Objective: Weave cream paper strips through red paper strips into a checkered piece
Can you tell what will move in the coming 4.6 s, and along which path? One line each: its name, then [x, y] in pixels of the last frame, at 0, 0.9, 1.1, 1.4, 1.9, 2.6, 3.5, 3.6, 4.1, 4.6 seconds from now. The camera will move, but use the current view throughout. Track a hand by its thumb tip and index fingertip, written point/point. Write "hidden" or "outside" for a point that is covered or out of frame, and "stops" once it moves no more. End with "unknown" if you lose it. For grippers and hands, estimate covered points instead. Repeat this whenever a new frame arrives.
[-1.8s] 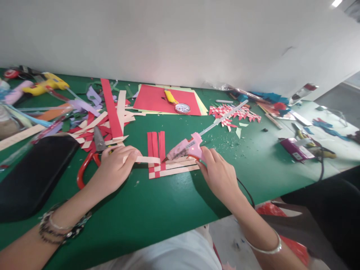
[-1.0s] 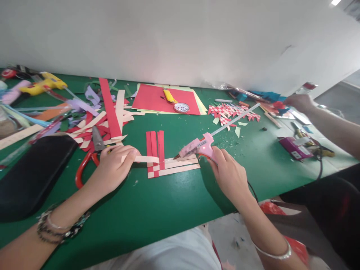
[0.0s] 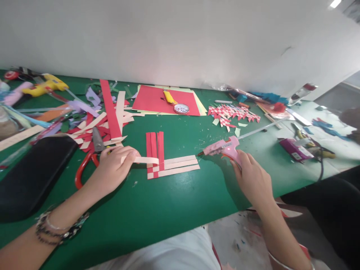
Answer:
pink hot glue gun: [228, 148] [224, 141] stops
left hand: [134, 152]/[138, 162] [147, 146]/[142, 161] [142, 137]/[143, 152] [153, 149]/[161, 149] [153, 151]/[159, 151] [155, 170]/[164, 156] [155, 177]/[162, 159] [154, 177]/[161, 162] [155, 177]/[162, 164] [155, 176]/[162, 166]
right hand: [233, 160]/[235, 154] [148, 162]/[146, 145] [157, 152]/[155, 156] [169, 152]/[167, 157] [176, 153]/[172, 154] [181, 152]/[176, 154] [188, 155]/[183, 155] [187, 156]/[182, 155] [188, 156]/[183, 155] [189, 156]/[185, 157]

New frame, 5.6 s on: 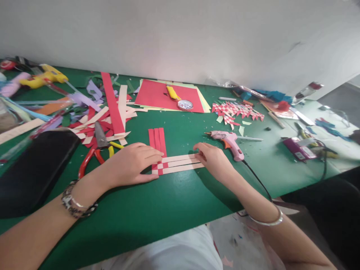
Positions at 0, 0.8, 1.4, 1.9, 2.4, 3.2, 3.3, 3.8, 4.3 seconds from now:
red and cream woven paper piece: [163, 163] [162, 163] [162, 162] [161, 163] [162, 157] [163, 157] [160, 152] [159, 147] [157, 142]
left hand: [160, 173]/[163, 161] [159, 173]/[164, 162] [158, 174]/[161, 164] [158, 174]/[163, 160] [151, 160]/[158, 157] [162, 182]/[170, 167] [158, 169]/[162, 157] [154, 147]/[156, 128] [151, 140]/[148, 123]
right hand: [199, 155]/[194, 153] [178, 165]/[166, 160] [187, 159]/[176, 160] [185, 159]/[172, 160] [203, 147]/[192, 150] [213, 144]/[201, 147] [216, 143]/[205, 146] [219, 146]/[208, 148] [234, 150]/[224, 151]

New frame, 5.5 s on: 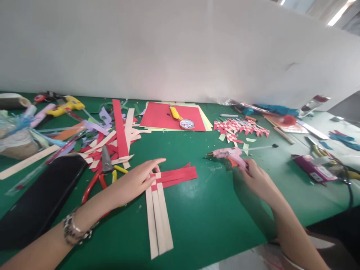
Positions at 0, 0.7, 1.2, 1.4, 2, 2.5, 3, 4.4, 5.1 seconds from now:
pink hot glue gun: [233, 154] [223, 133] [219, 136] [217, 138] [218, 138] [215, 139] [196, 149] [202, 146] [187, 154]
red and cream woven paper piece: [158, 182] [152, 173] [151, 181] [155, 181] [156, 181] [154, 181] [154, 180] [156, 177] [155, 175]
left hand: [155, 175]/[164, 162] [150, 165]/[156, 160] [150, 169]/[153, 166] [160, 175]/[160, 174] [164, 173]/[163, 177] [154, 175]/[152, 180] [153, 176]/[154, 177] [159, 173]/[162, 173] [149, 167]/[150, 168]
right hand: [240, 166]/[240, 166] [226, 147]/[224, 143] [223, 150]/[221, 145] [220, 151]/[218, 146] [222, 151]/[220, 146] [215, 153]/[217, 148] [196, 164]/[203, 152] [202, 160]/[206, 155] [188, 169]/[194, 155]

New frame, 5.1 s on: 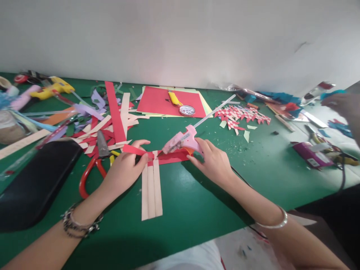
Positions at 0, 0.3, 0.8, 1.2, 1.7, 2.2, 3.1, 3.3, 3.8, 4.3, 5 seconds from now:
pink hot glue gun: [187, 140] [183, 141] [186, 140] [193, 140] [205, 141] [216, 143] [234, 137] [232, 140] stops
left hand: [148, 153]/[149, 154] [148, 153]/[149, 154] [147, 153]/[148, 152] [147, 153]/[149, 148] stops
right hand: [188, 155]/[194, 141] [187, 155]/[190, 144] [192, 154]/[193, 144] [199, 154]/[201, 145] [211, 155]/[212, 147] [222, 156]/[222, 148] [233, 148]/[239, 147] [231, 139]/[237, 140] [181, 153]/[179, 150] [183, 153]/[181, 149] [184, 143]/[183, 146]

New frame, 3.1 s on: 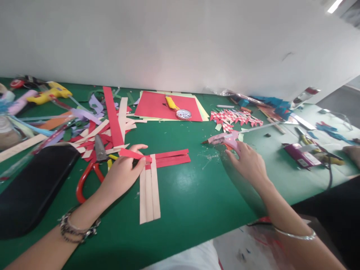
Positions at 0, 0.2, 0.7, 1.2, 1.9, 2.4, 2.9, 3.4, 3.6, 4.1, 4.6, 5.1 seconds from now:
left hand: [144, 157]/[146, 150] [145, 157]/[148, 152] [147, 157]/[148, 152] [147, 157]/[148, 151] [146, 157]/[148, 152] [146, 159]/[147, 151] [148, 165]/[145, 165] [150, 171]/[152, 161] [150, 170]/[152, 162] [150, 170]/[150, 169] [151, 169]/[152, 167] [151, 168]/[154, 165]
right hand: [228, 151]/[234, 149] [226, 142]/[232, 143] [179, 156]/[176, 153] [180, 156]/[178, 152] [182, 147]/[180, 149] [165, 151]/[163, 148] [139, 161]/[139, 153] [176, 151]/[173, 149] [180, 152]/[177, 151] [185, 152]/[181, 151] [185, 154]/[182, 153] [185, 153]/[183, 154]

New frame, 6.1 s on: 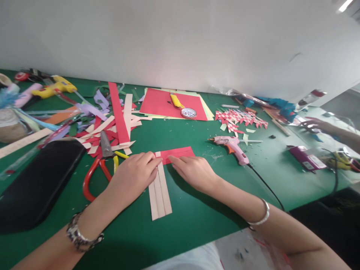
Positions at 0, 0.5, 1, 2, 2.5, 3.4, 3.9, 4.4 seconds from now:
red and cream woven paper piece: [158, 161] [158, 161] [158, 161] [158, 161] [158, 161] [159, 163] [156, 161] [155, 142]
left hand: [156, 165]/[159, 163] [156, 166]/[157, 165] [155, 167]/[150, 164] [154, 167]/[150, 164] [156, 167]/[153, 150] [157, 159]/[155, 151] [153, 157]/[153, 147] [154, 139]/[153, 131]
right hand: [176, 165]/[171, 161] [179, 163]/[177, 159] [169, 167]/[166, 159] [186, 161]/[187, 156] [189, 161]/[190, 155] [202, 152]/[189, 153] [212, 148]/[200, 148] [215, 147]/[205, 146]

